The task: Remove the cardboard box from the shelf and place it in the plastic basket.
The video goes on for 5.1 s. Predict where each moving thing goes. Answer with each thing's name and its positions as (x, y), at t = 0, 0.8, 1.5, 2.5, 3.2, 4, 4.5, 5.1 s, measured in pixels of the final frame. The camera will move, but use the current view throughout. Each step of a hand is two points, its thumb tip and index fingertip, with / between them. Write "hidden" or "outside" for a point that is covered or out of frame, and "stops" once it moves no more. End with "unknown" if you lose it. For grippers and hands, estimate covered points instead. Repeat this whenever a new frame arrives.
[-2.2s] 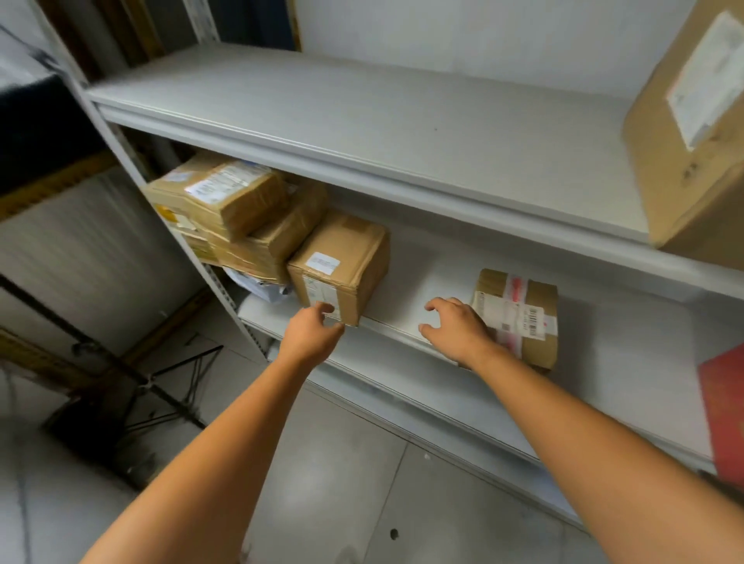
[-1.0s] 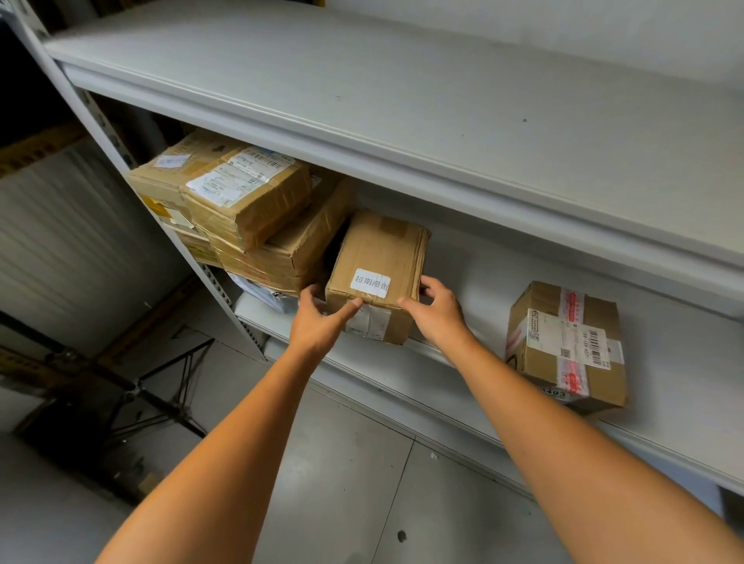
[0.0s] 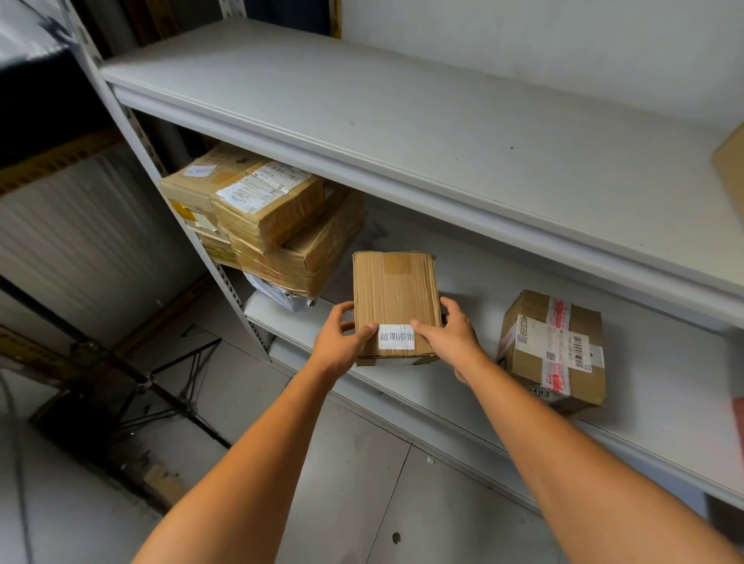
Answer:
brown cardboard box with small white sticker: (396, 305) (383, 358) (146, 492) hidden hidden hidden hidden hidden
left hand: (372, 322)/(355, 304) (362, 400)/(321, 367) outside unknown
right hand: (412, 321)/(437, 297) (419, 371)/(424, 322) (204, 487)/(202, 399) unknown

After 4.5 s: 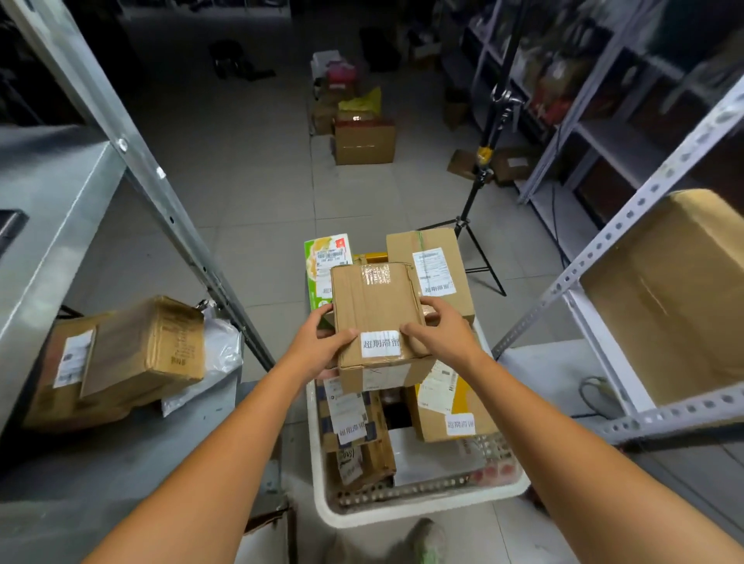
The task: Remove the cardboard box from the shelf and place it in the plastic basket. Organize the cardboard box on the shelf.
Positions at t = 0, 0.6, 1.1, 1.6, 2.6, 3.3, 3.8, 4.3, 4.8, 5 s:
brown cardboard box with small white sticker: (379, 321) (427, 251) (432, 244) (424, 246) (378, 256) (381, 261) (381, 261) hidden hidden hidden
left hand: (356, 331)/(334, 304) (408, 258)/(386, 236) (414, 246)/(394, 229) (407, 255)/(388, 238) (360, 273)/(343, 259) (382, 266)/(375, 250) (586, 374)/(583, 343) outside outside outside
right hand: (402, 324)/(418, 297) (451, 253)/(463, 229) (454, 239)/(468, 217) (450, 247)/(461, 225) (398, 257)/(408, 241) (469, 276)/(479, 262) outside outside unknown

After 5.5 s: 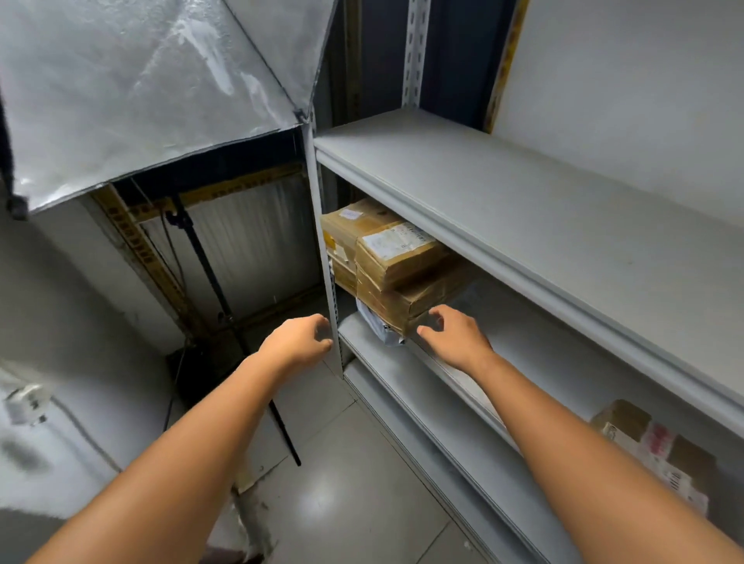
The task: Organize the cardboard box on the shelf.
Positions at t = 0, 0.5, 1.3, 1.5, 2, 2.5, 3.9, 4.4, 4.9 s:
small cardboard box with blue-and-white label: (399, 251) (399, 251) (388, 250) (378, 256) (357, 265) (343, 268) (331, 283) (442, 353) (499, 380)
left hand: (330, 338)/(326, 321) (368, 254)/(350, 245) (371, 260)/(364, 247) (357, 271)/(353, 258) (336, 283)/(328, 271) (337, 288)/(314, 261) (314, 311)/(310, 278) (424, 377)/(417, 335) (479, 396)/(478, 362)
right hand: (419, 327)/(429, 315) (410, 261)/(431, 266) (388, 270)/(422, 261) (380, 279)/(412, 255) (374, 291)/(387, 259) (373, 293)/(374, 261) (328, 311)/(359, 270) (456, 381)/(477, 350) (505, 405)/(528, 386)

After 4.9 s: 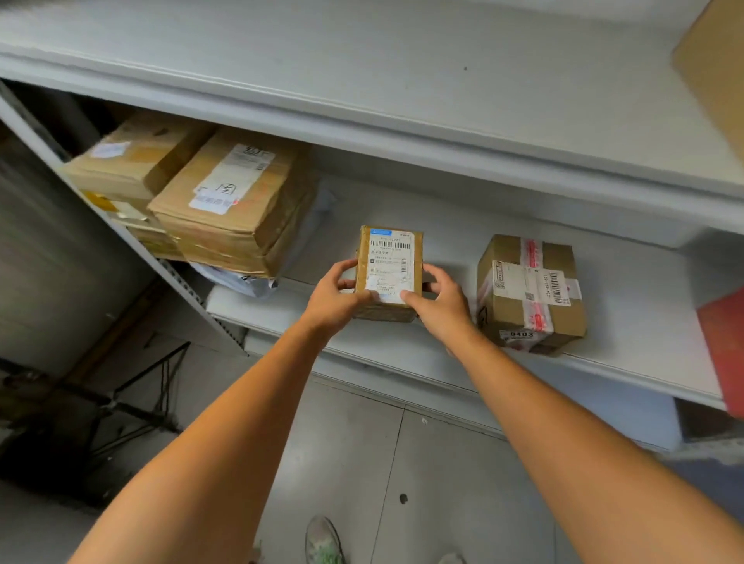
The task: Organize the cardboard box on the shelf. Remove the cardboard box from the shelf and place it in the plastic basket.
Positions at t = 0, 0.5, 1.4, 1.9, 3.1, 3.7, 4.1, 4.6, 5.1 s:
large taped cardboard box with handwritten label: (236, 200) (236, 200) (236, 200) (214, 195) (248, 229) (246, 233) (246, 243) (169, 364) outside
left hand: (377, 299)/(361, 265) (378, 286)/(369, 259) (188, 283)/(178, 264) (167, 212)/(143, 201) (211, 230)/(196, 226) (209, 242)/(188, 222) (218, 260)/(178, 240) (140, 406)/(58, 399) outside
right hand: (405, 294)/(419, 264) (404, 283)/(417, 261) (289, 259)/(300, 238) (237, 212)/(264, 198) (274, 242)/(307, 220) (274, 239)/(307, 204) (285, 248)/(293, 212) (217, 330)/(221, 283) outside/(224, 531)

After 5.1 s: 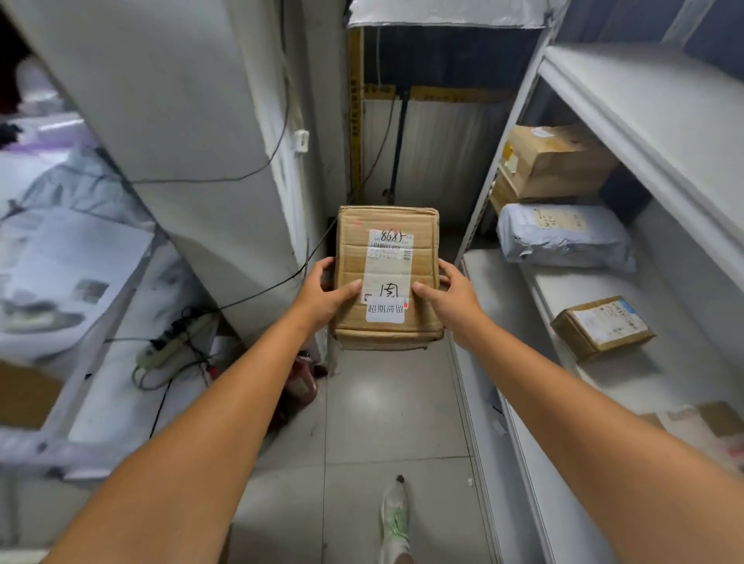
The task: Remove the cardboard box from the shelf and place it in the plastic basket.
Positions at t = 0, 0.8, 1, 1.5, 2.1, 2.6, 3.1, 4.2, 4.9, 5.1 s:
large taped cardboard box with handwritten label: (387, 277) (173, 498) outside outside outside outside outside outside outside hidden
left hand: (367, 282)/(336, 257) outside outside outside outside outside outside outside (250, 366)/(243, 344) (332, 318)/(327, 299)
right hand: (416, 285)/(430, 260) (217, 489)/(213, 435) outside/(116, 513) outside outside outside outside outside (371, 344)/(379, 319) (433, 311)/(439, 292)

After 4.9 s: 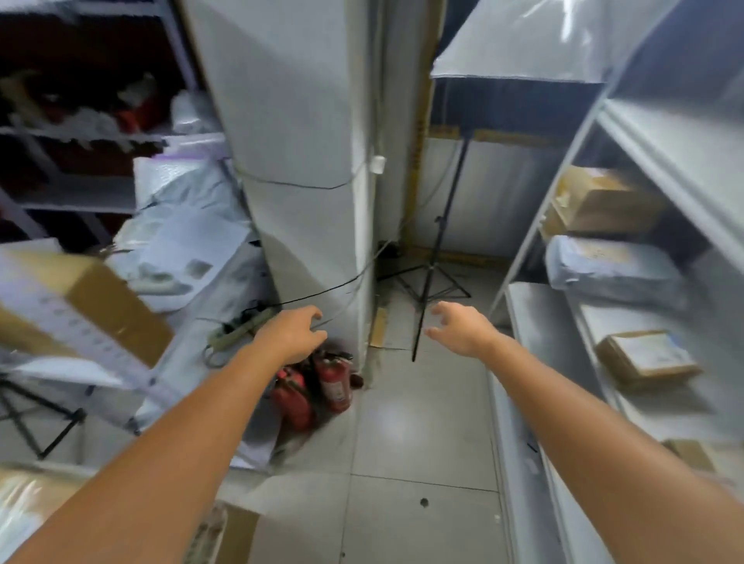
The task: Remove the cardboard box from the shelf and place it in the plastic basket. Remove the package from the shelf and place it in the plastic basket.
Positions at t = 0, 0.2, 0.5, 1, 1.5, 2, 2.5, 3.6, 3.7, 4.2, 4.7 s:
gray plastic mailer package: (614, 270) (614, 270) (614, 270) (614, 270) (610, 268) (598, 285) (590, 287) (516, 263) (501, 269) (385, 357) (226, 488)
left hand: (327, 331)/(321, 315) (394, 304)/(389, 291) (463, 284)/(457, 273) (526, 254)/(521, 250) (572, 245)/(564, 235) (583, 260)/(570, 262) (577, 267)/(578, 260) (504, 273)/(491, 248) (488, 283)/(472, 255) (376, 389)/(346, 353) (203, 548)/(141, 513)
right hand: (425, 327)/(433, 311) (481, 309)/(488, 296) (545, 297)/(549, 290) (578, 266)/(588, 270) (591, 259)/(624, 270) (607, 283)/(639, 282) (597, 287)/(624, 284) (535, 285)/(546, 262) (518, 293)/(532, 266) (409, 371)/(415, 334) (263, 489)/(261, 427)

